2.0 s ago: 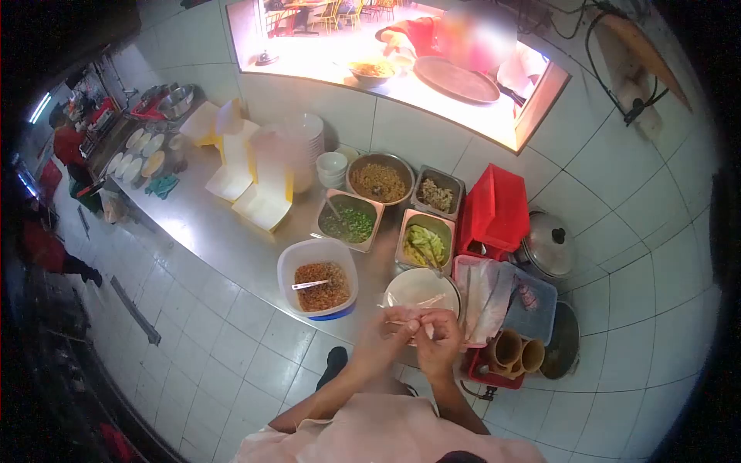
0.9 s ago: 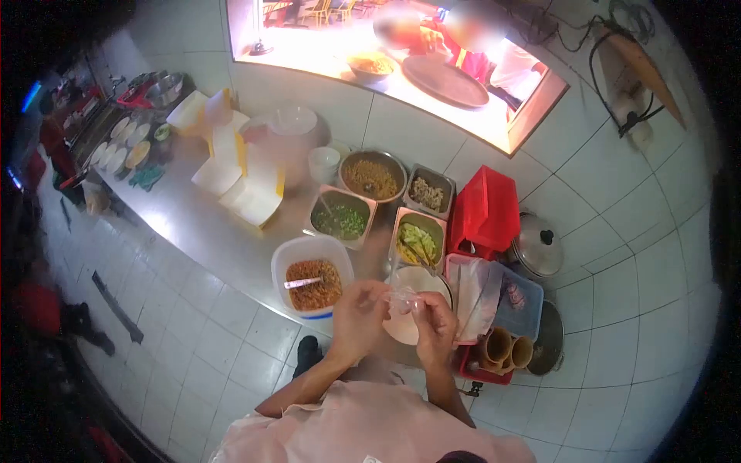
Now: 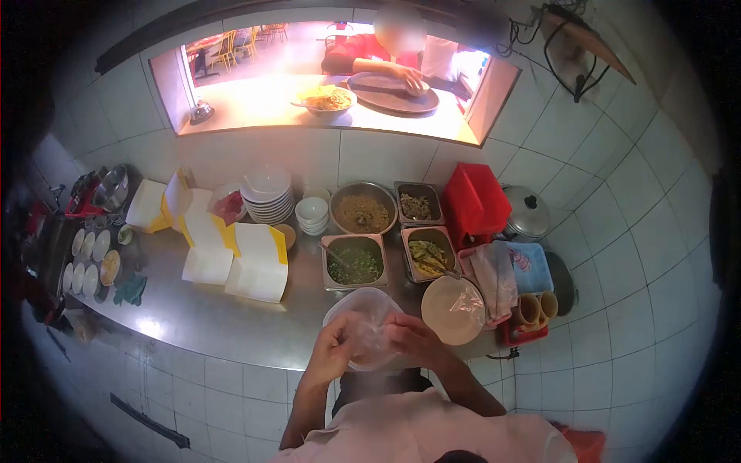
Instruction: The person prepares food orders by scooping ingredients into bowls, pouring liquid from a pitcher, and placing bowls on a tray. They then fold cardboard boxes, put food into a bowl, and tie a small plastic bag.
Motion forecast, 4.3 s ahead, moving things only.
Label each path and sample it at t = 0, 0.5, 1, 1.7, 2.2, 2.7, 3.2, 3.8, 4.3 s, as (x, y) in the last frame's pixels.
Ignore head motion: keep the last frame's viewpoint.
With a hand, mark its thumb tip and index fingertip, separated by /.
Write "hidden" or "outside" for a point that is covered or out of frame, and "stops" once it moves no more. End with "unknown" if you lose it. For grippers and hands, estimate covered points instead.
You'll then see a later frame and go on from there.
small clear plastic bag: (370, 332) (380, 323) (395, 310) (445, 331) (519, 323) (527, 307) (519, 305) (506, 319) (505, 326)
yellow plastic pitcher: (548, 306) (548, 306) (548, 306) (548, 306) (548, 306) (549, 302) (562, 299) (538, 301) (541, 285)
left hand: (363, 325)/(366, 320) (373, 319)/(368, 317) (387, 305)/(383, 302) (443, 335)/(438, 330) (513, 323)/(514, 315) (523, 306)/(525, 300) (517, 303)/(518, 297) (503, 317)/(500, 312) (502, 321)/(498, 320)
right hand: (393, 325)/(387, 333) (393, 327)/(390, 334) (406, 313)/(397, 311) (447, 322)/(457, 318) (524, 318)/(527, 313) (542, 326)/(547, 320) (568, 312)/(563, 316) (545, 298)/(547, 297) (540, 293)/(543, 296)

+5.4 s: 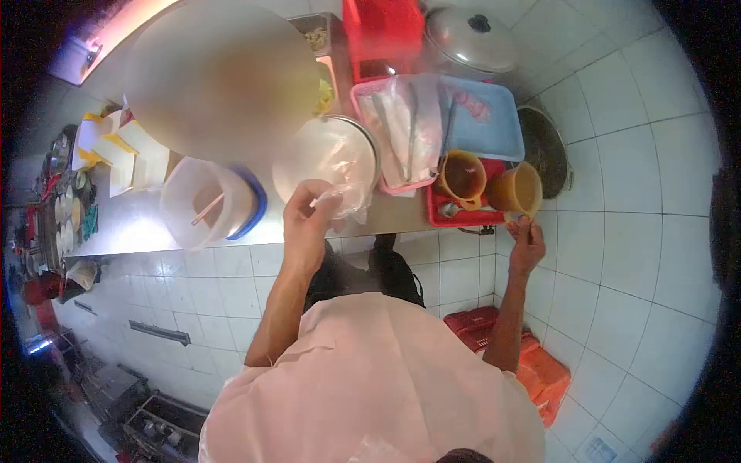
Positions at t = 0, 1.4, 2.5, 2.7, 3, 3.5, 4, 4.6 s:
small clear plastic bag: (343, 201) hidden hidden hidden hidden (356, 190) (320, 198) (325, 189)
yellow plastic pitcher: (516, 190) (500, 189) stops
left hand: (336, 192)/(332, 191) (258, 170)/(256, 175) (329, 186)/(327, 184) (332, 184)/(324, 176) (348, 194)/(340, 173) (349, 196)/(339, 192) (311, 198)/(305, 198) (312, 184)/(308, 182)
right hand: (526, 217)/(521, 215) (266, 170)/(289, 164) (320, 194)/(327, 181) (350, 194)/(357, 171) (365, 178)/(371, 174) (366, 207)/(362, 195) (455, 202)/(466, 192) (364, 204)/(362, 189)

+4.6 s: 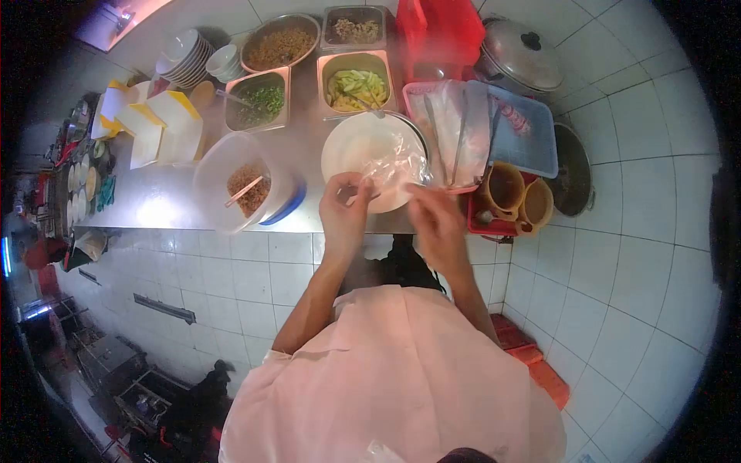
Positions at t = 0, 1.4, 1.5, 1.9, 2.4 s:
yellow plastic pitcher: (535, 205) (537, 204) (541, 208) (551, 224) (441, 211)
left hand: (368, 179)/(363, 176) (369, 174)/(360, 169) (368, 175)/(361, 172) (383, 178)/(372, 173) (370, 173)/(366, 171)
right hand: (422, 206)/(421, 190) (534, 225)/(529, 226) (539, 230)/(534, 229) (558, 255)/(553, 250) (468, 239)/(467, 239)

